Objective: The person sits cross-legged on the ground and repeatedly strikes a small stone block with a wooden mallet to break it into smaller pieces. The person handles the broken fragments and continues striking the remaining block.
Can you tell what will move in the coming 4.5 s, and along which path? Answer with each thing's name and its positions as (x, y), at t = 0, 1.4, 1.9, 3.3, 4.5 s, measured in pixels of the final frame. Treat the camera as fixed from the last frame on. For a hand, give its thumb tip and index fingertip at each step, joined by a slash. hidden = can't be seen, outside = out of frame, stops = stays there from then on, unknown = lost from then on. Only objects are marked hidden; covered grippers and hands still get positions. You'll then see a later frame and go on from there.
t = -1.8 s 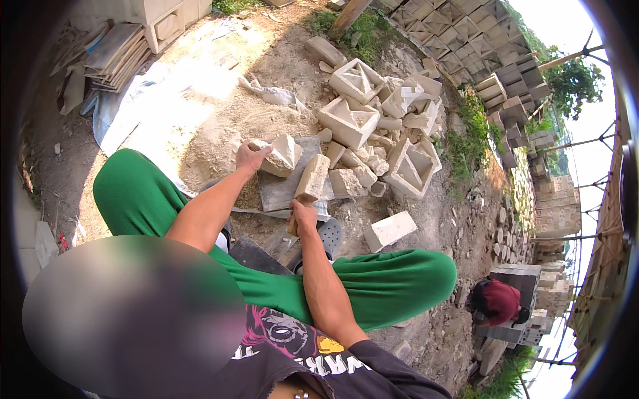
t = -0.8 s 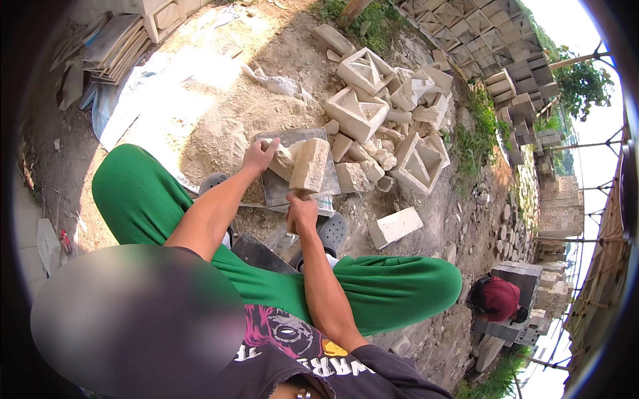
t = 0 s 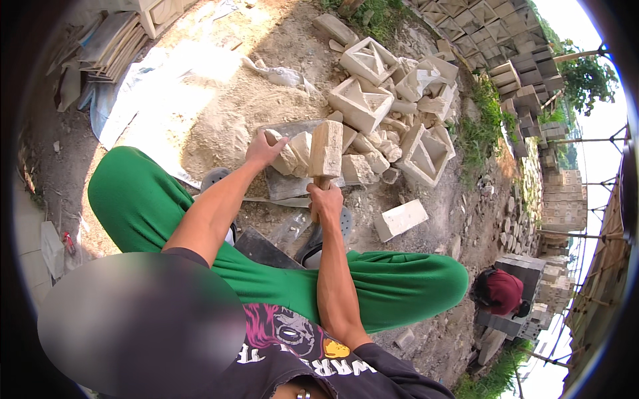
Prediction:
wooden mallet: (326, 152) (322, 153) (322, 154) (330, 163) (329, 165)
flat broken stone piece: hidden (256, 160) (252, 146) (365, 144) (365, 144)
left hand: (288, 140)/(266, 136) (253, 141)/(235, 150) (237, 128)/(229, 144) (306, 151)/(290, 137) (288, 174)/(289, 158)
right hand: (311, 186)/(316, 190) (304, 186)/(306, 193) stops

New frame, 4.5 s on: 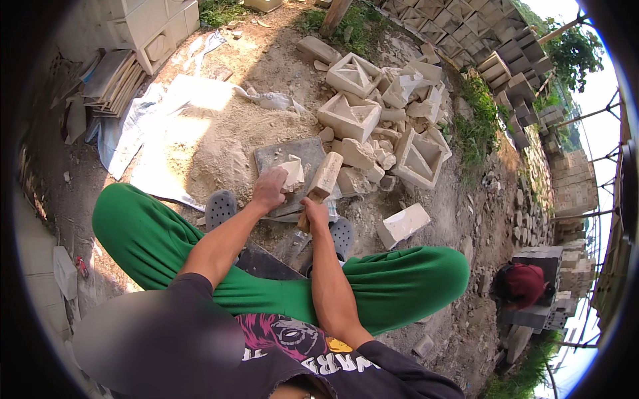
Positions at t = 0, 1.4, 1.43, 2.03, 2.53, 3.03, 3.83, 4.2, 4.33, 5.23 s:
wooden mallet: (324, 179) (318, 181) (317, 181) (320, 155) (327, 159) (315, 159) (322, 149) (310, 155) (325, 143) (300, 169)
angular pale stone block: (291, 175) (278, 166) (277, 165) (278, 159) (282, 158) (281, 159) stops
left hand: (286, 191)/(285, 176) (276, 171)/(266, 170) (274, 170)/(261, 168) (279, 159)/(262, 148) (286, 160)/(270, 145) (281, 162)/(268, 148) (279, 163)/(266, 146) (274, 163)/(260, 149) stops
right hand: (303, 200)/(304, 205) (298, 205)/(301, 207) (297, 205)/(300, 206) (301, 187)/(306, 191) (308, 189)/(312, 193) (297, 192)/(301, 194) (298, 175)/(302, 181) (293, 187)/(297, 191) (300, 175)/(304, 178) (292, 204)/(299, 208)

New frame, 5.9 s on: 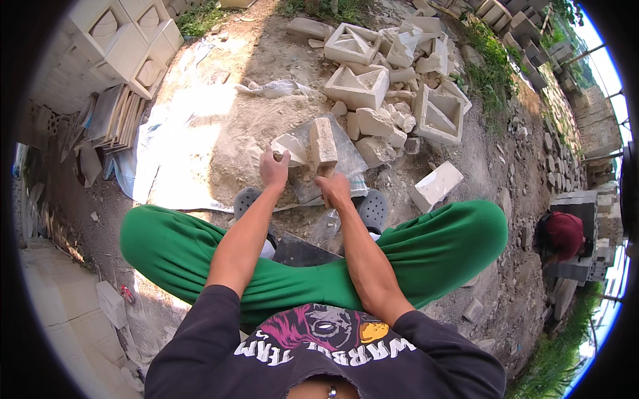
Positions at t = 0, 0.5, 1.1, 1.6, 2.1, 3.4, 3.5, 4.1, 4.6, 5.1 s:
wooden mallet: (323, 146) (317, 153) (327, 154) (323, 156) (343, 148) (352, 154) stops
angular pale stone block: (289, 150) (281, 155) (285, 155) (284, 155) (249, 157) (254, 161) stops
left hand: (288, 152)/(267, 146) (276, 159)/(269, 162) (282, 157)/(275, 165) (277, 154)/(275, 164) (244, 160)/(247, 169) (315, 172)/(312, 168) (324, 181)/(321, 175) (321, 183)/(321, 176) (326, 187)/(326, 177) (312, 173)/(317, 168)
right hand: (318, 181)/(325, 186) (316, 188)/(322, 189) (325, 189)/(331, 188) (323, 189)/(331, 193) (327, 178)/(331, 182) stops

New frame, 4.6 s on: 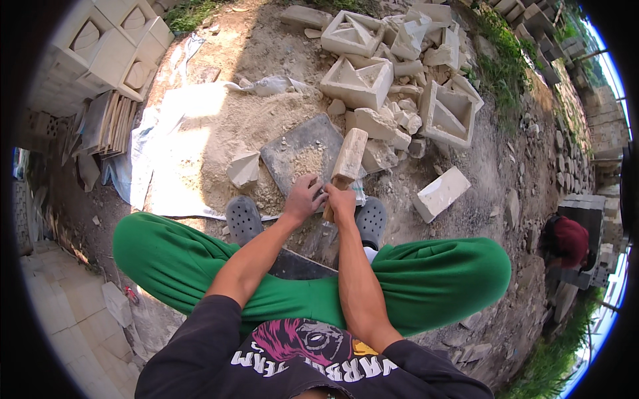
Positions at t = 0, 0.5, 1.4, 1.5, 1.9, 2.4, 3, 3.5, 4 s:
wooden mallet: (348, 159) (348, 159) (351, 158) (349, 158) (327, 149) (321, 149) (320, 148) (320, 146) (329, 152)
left hand: (321, 194)/(321, 184) (307, 178)/(312, 172) (308, 171)/(308, 161) (307, 171)/(305, 162) (295, 167)/(293, 160) (298, 175)/(294, 165) (295, 171)/(292, 158) (296, 171)/(297, 164) (300, 173)/(297, 165)
right hand: (327, 185)/(329, 188) (326, 186)/(330, 189) (331, 188)/(335, 192) (330, 189)/(336, 191) (317, 185)/(326, 187) (315, 187)/(327, 185) (316, 185)/(324, 186) (314, 184)/(323, 183) (320, 189)/(326, 195)

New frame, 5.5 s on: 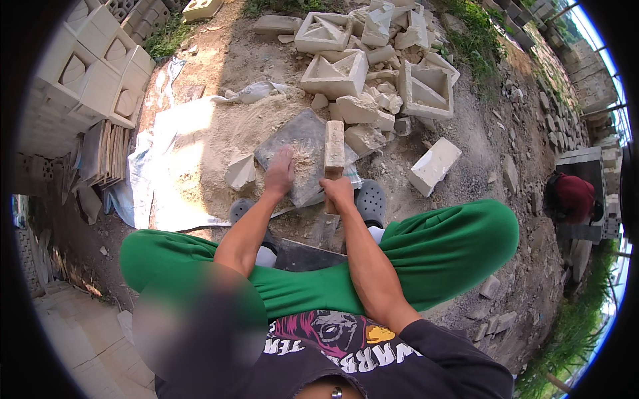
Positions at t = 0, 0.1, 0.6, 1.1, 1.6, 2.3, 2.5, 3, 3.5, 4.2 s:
wooden mallet: (334, 149) (334, 147) (312, 153) (311, 151) (337, 154) (323, 148) (321, 151) (314, 142) (302, 144) (295, 155)
left hand: (294, 161)/(291, 151) (288, 165)/(282, 154) (299, 171)/(293, 158) (300, 170)/(294, 158) (301, 171)/(297, 156) (296, 172)/(284, 158) (301, 180)/(294, 166) (296, 171)/(294, 160) (281, 166)/(275, 156) (274, 161)/(272, 151)
right hand: (322, 181)/(330, 186) (323, 181)/(330, 186) (313, 187)/(322, 188) (313, 184)/(322, 184) (323, 185)/(333, 186) (316, 181)/(324, 184) (317, 183)/(325, 186) (309, 180)/(317, 181) (302, 180)/(312, 179) (297, 189)/(310, 186)

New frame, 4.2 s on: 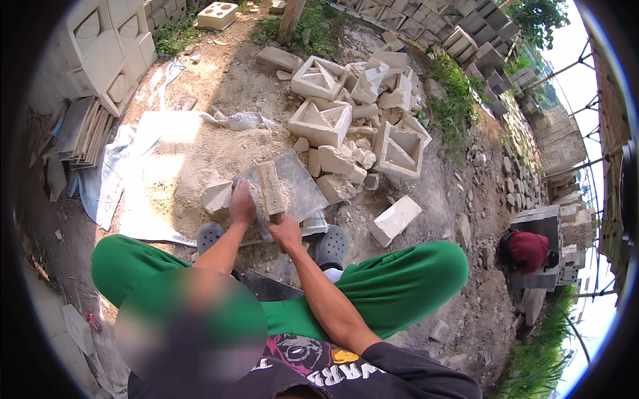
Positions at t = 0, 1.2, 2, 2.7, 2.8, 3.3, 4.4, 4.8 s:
wooden mallet: (271, 191) (282, 186) (285, 190) (290, 195) (292, 191) (292, 184) (269, 190) (288, 183)
left hand: (248, 192)/(248, 182) (270, 228)/(261, 208) (272, 223)/(264, 206) (277, 210)/(272, 194) (268, 206)/(261, 190) (263, 201)/(259, 188) (253, 196)/(250, 189) (255, 204)/(244, 192)
right hand: (268, 223)/(279, 223) (275, 220)/(284, 225) (280, 223)/(290, 224) (282, 225)/(292, 226) (280, 221)/(289, 220) (281, 216)/(288, 217) (269, 223)/(280, 221) (278, 215)/(289, 212)

